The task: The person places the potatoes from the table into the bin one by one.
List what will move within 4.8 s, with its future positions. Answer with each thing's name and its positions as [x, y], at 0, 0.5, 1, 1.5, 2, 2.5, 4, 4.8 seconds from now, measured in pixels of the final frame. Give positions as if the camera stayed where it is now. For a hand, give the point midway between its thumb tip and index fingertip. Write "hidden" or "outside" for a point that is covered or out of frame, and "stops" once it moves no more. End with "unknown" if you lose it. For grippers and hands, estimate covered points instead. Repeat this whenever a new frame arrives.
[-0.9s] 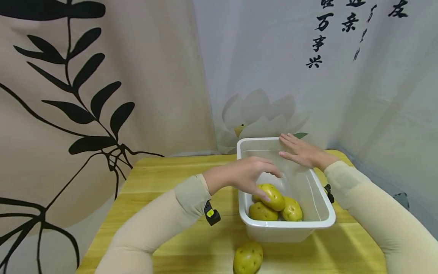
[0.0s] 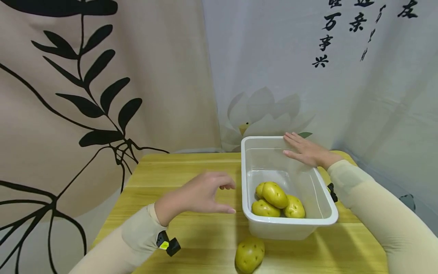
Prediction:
yellow potato: [250, 255] [250, 255] [250, 255] [249, 253] [236, 242] [240, 241] [225, 216] [226, 182]
left hand: [231, 201] [238, 229] [249, 242] [249, 246] [236, 236] [243, 243] [227, 218] [232, 186]

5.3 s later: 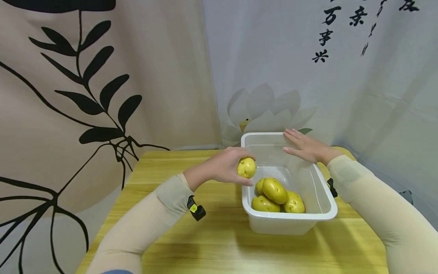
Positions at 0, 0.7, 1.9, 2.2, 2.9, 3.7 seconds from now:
yellow potato: [246, 168] [273, 164] [280, 176] [278, 177] [277, 183] [273, 182]
left hand: [250, 173] [275, 170] [281, 182] [279, 182] [279, 188] [279, 186]

